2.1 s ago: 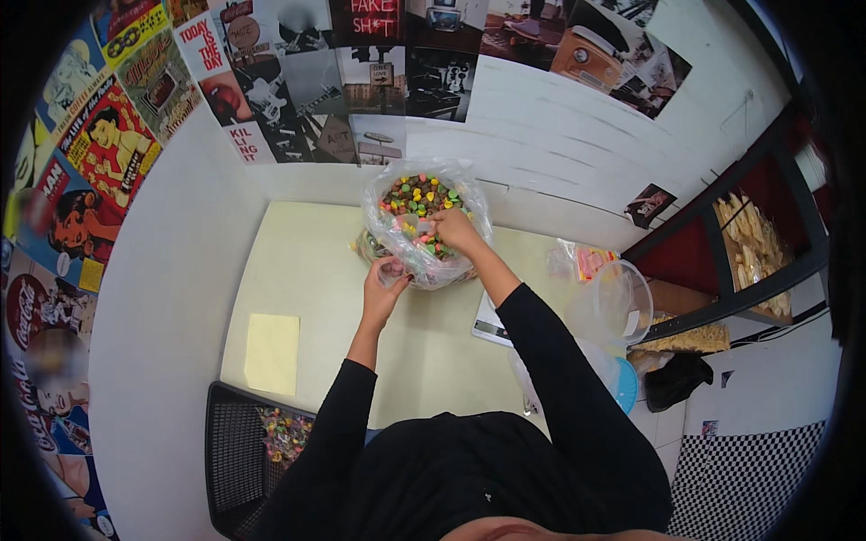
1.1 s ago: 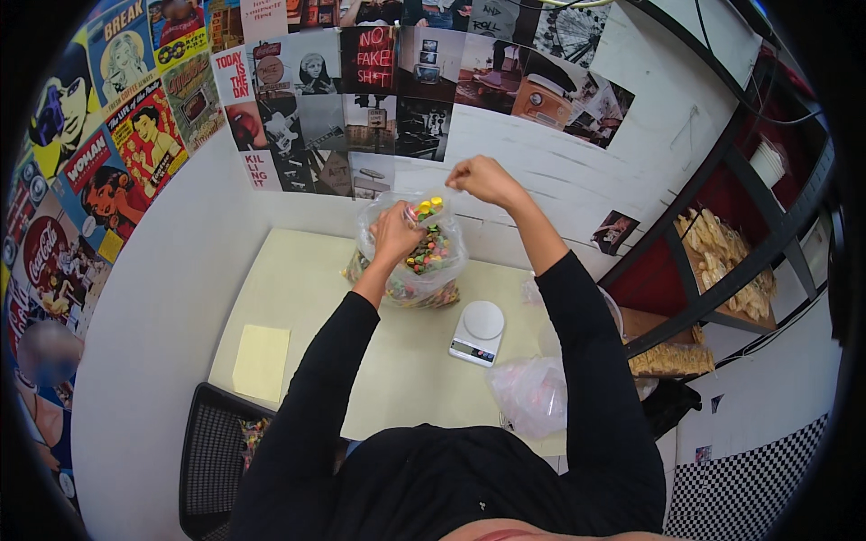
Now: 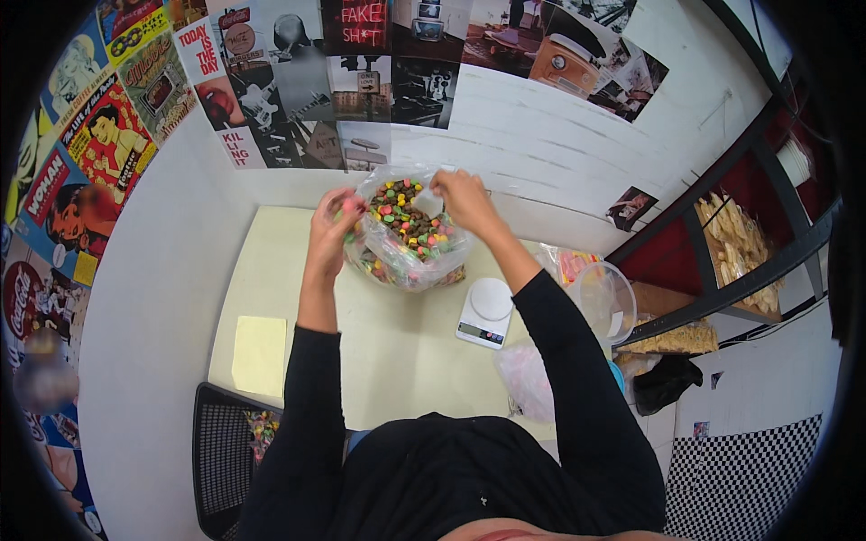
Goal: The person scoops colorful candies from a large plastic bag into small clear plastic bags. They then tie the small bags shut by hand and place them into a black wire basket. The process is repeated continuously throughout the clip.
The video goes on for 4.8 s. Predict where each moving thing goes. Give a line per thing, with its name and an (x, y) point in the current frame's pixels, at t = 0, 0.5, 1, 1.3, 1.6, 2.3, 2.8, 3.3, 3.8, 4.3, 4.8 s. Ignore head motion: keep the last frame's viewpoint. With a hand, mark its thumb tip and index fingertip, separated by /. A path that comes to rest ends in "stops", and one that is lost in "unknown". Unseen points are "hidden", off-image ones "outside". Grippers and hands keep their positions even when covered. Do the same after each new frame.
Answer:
small clear candy bag: (355, 212) (369, 280) (370, 274) (367, 277) (366, 244) (398, 190) (392, 215) (445, 314) (459, 350) (465, 370) (454, 371)
clear plastic scoop: (428, 200) (416, 222) (406, 232) (397, 217) (414, 195) (411, 164) (409, 205) (408, 237) stops
left hand: (359, 211)/(352, 194) (384, 285)/(373, 269) (388, 286)/(376, 268) (383, 286)/(370, 265) (382, 252)/(367, 227) (416, 203)/(401, 181) (409, 231)/(408, 199) (409, 332)/(402, 300) (422, 387)/(416, 366) (420, 390)/(415, 372) (454, 393)/(448, 351)
right hand: (440, 188)/(438, 185) (427, 218)/(425, 217) (409, 229)/(407, 226) (421, 212)/(419, 212) (455, 190)/(451, 189) (430, 143)/(429, 139) (420, 214)/(411, 201) (463, 334)/(465, 329) (476, 366)/(478, 364) (477, 375)/(477, 372) (468, 382)/(468, 378)

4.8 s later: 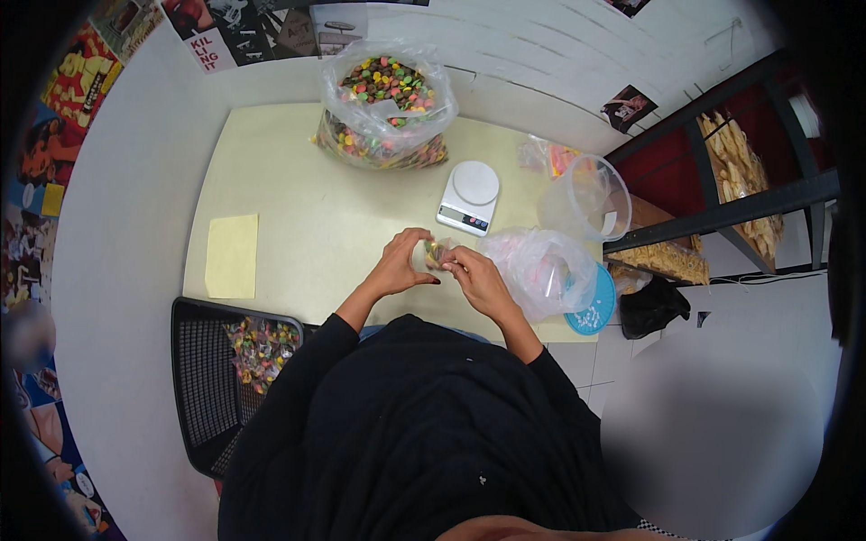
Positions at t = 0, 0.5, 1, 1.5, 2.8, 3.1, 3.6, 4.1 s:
small clear candy bag: (436, 254) (422, 257) (415, 243) (394, 223) (347, 158) (341, 154) (345, 104) (372, 70)
clear plastic scoop: (386, 110) (386, 110) (386, 110) (386, 110) (387, 112) (383, 112) (394, 71) (395, 44)
left hand: (435, 281)/(429, 234) (429, 286)/(432, 258) (417, 278)/(431, 241) (406, 245)/(418, 216) (374, 164)/(356, 144) (371, 161)/(352, 145) (375, 113)/(355, 96) (396, 79)/(377, 62)
right hand: (450, 265)/(450, 261) (447, 260)/(447, 257) (442, 238)/(435, 235) (426, 173)/(413, 159) (410, 104)/(406, 103) (410, 106)/(406, 107) (446, 67)/(438, 68) (448, 27)/(433, 22)

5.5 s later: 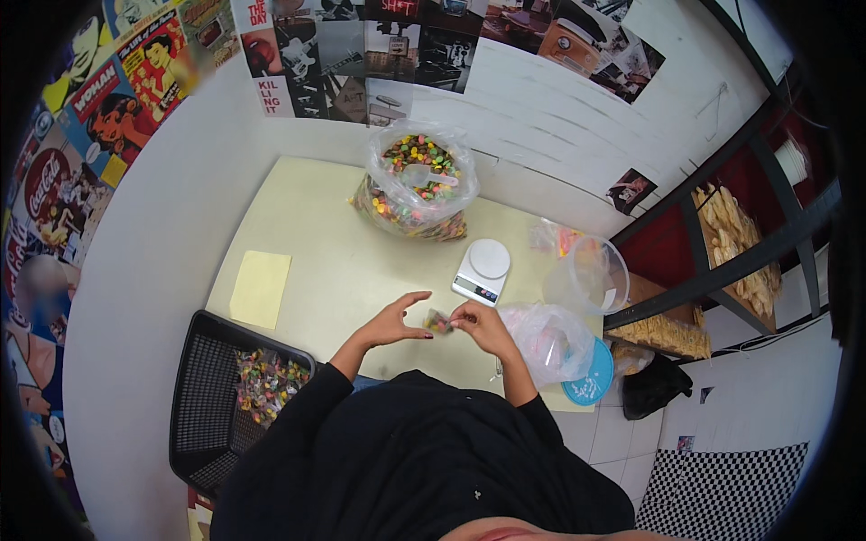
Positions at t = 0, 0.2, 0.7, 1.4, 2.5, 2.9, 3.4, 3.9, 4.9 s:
small clear candy bag: (438, 322) (421, 332) (391, 323) (390, 270) (357, 220) (361, 210) (371, 206) (387, 173) (393, 214)
left hand: (431, 337)/(430, 295) (428, 344)/(436, 319) (401, 334)/(405, 316) (396, 270)/(402, 253) (356, 219)/(364, 203) (369, 219)/(363, 193) (383, 216)/(372, 190) (402, 185)/(384, 154) (386, 225)/(410, 199)
right hand: (453, 322)/(453, 318) (434, 329)/(431, 326) (404, 320)/(403, 312) (402, 179)/(400, 170) (440, 173)/(434, 165) (440, 186)/(435, 184) (448, 179)/(443, 177) (450, 151)/(441, 144) (410, 207)/(417, 199)

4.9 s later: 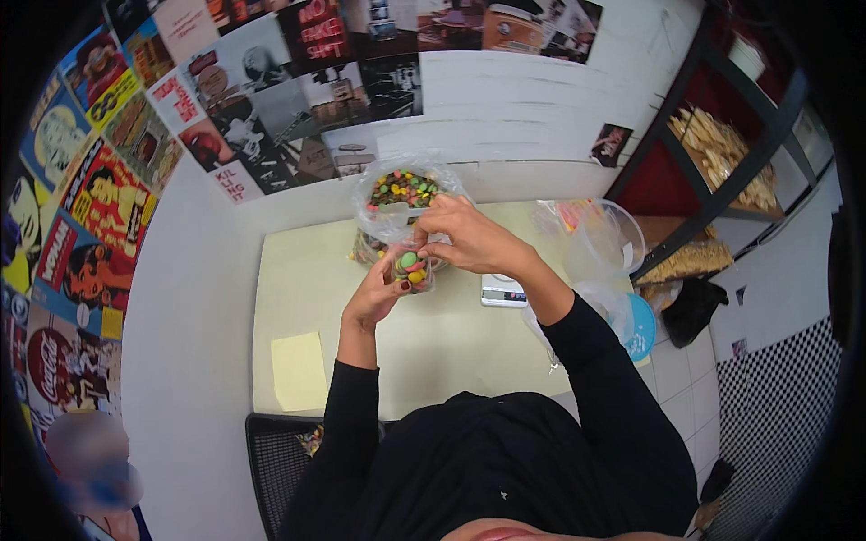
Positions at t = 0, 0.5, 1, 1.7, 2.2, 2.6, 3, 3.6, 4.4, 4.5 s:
small clear candy bag: (411, 268) (460, 302) (464, 314) (439, 318) (405, 295) (380, 284) (376, 283) (388, 231) (396, 284) (399, 290)
clear plastic scoop: (394, 211) (394, 211) (394, 211) (394, 211) (400, 216) (397, 192) (403, 225) (419, 194) (392, 199) (392, 199)
left hand: (409, 281)/(418, 243) (458, 320)/(464, 298) (466, 331)/(470, 303) (453, 330)/(456, 306) (411, 298)/(416, 277) (400, 287)/(388, 271) (401, 283)/(380, 267) (412, 233)/(379, 220) (409, 273)/(409, 250) (414, 287)/(418, 264)
right hand: (426, 256)/(429, 245) (478, 289)/(474, 278) (485, 301)/(486, 294) (455, 299)/(449, 289) (431, 217)/(424, 207) (423, 197)/(417, 191) (423, 217)/(420, 214) (455, 189)/(449, 185) (419, 269)/(408, 252) (424, 280)/(419, 264)

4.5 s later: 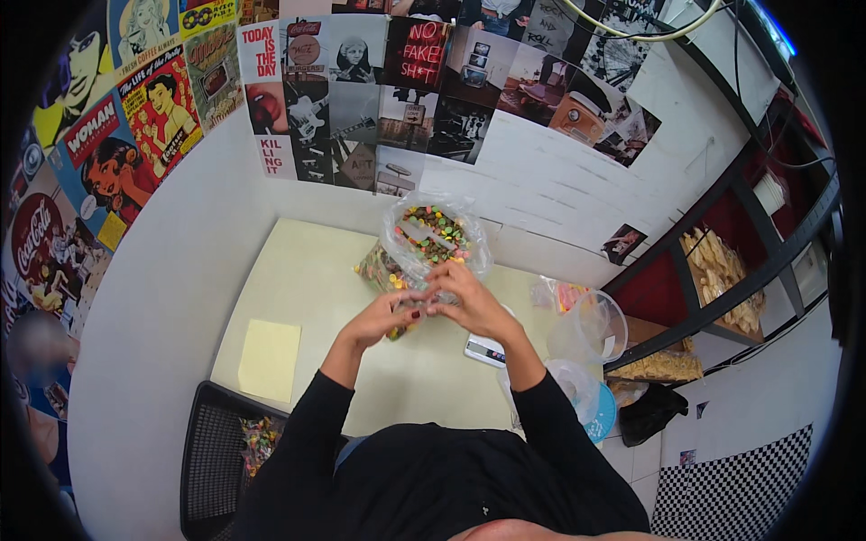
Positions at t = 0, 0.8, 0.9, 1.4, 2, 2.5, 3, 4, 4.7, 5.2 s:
small clear candy bag: (405, 315) (445, 387) (445, 388) (455, 402) (457, 401) (476, 408) (473, 408) (471, 411) (484, 400) (484, 401)
left hand: (420, 317)/(427, 298) (450, 377)/(454, 373) (451, 379)/(455, 376) (459, 388)/(463, 384) (455, 385)/(459, 380) (474, 392)/(477, 387) (474, 392)/(477, 389) (472, 395)/(473, 395) (486, 382)/(487, 382) (484, 384)/(485, 383)
right hand: (433, 313)/(433, 297) (464, 382)/(470, 375) (465, 385)/(472, 379) (475, 393)/(481, 389) (485, 391)/(487, 389) (498, 399)/(500, 394) (491, 398)/(494, 393) (487, 401)/(488, 397) (497, 390)/(500, 386) (498, 391)/(502, 389)

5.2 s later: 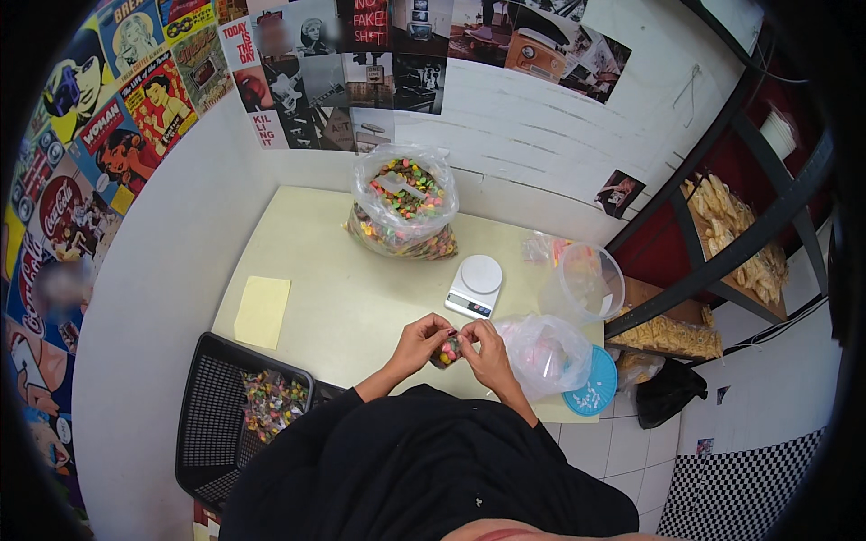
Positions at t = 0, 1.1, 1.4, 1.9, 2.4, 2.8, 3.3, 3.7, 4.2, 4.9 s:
small clear candy bag: (448, 349) (444, 333) (449, 340) (452, 345) (442, 354) (436, 364) (427, 383) (410, 400) (363, 452) (364, 469)
left hand: (449, 331)/(450, 330) (443, 317)/(446, 320) (451, 319)/(455, 317) (456, 328)/(461, 328) (448, 345)/(453, 344) (440, 353)/(446, 353) (432, 364)/(435, 363) (414, 382)/(418, 382) (361, 436)/(361, 429) (361, 454)/(366, 454)
right hand: (461, 338)/(467, 337) (466, 334)/(469, 333) (474, 328)/(476, 327) (479, 338)/(482, 336) (465, 348)/(467, 343) (454, 356)/(457, 352) (445, 368)/(449, 365) (426, 384)/(429, 384) (374, 438)/(378, 435) (373, 461)/(377, 459)

